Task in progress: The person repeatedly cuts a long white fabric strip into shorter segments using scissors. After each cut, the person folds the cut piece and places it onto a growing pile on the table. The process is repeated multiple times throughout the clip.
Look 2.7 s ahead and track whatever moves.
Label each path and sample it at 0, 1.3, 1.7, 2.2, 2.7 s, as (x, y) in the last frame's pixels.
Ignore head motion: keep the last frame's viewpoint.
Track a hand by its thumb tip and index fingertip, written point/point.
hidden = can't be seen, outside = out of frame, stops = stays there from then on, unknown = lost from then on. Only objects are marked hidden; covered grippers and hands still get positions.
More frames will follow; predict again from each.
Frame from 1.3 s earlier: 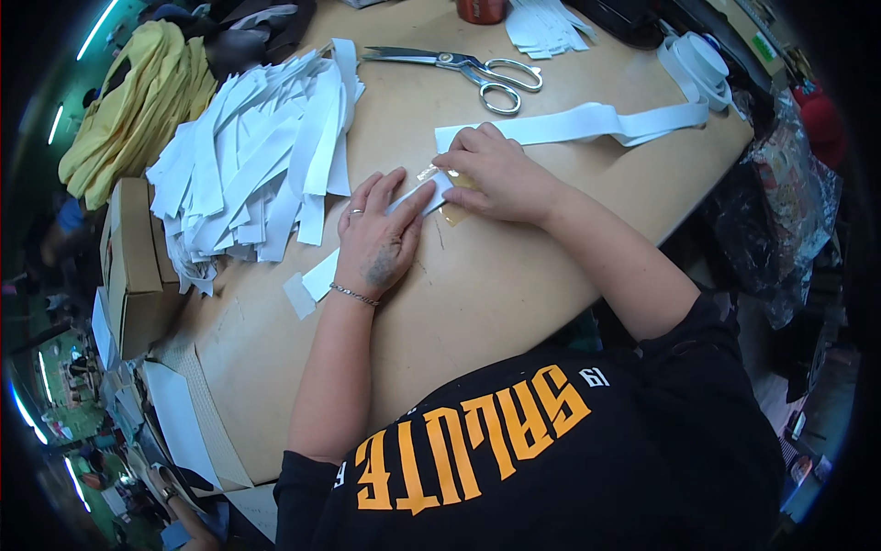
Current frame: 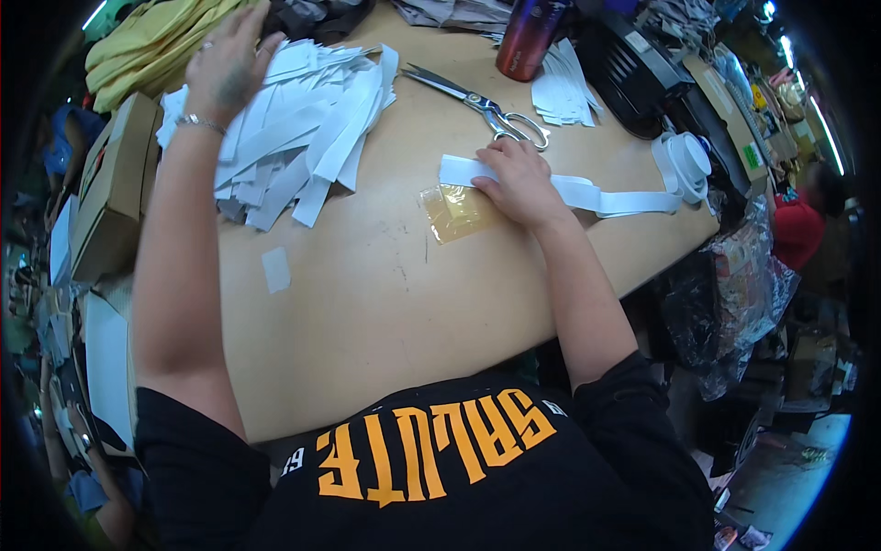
long white fabric strip: (564, 190) (499, 197) stops
white fabric roll: (683, 165) (667, 154) stops
left hand: (273, 41)/(269, 15) (288, 303)/(289, 309) stops
right hand: (477, 186)/(481, 160) (663, 149)/(693, 140) (673, 144)/(698, 135) (669, 151)/(689, 133) (666, 157)/(687, 134)

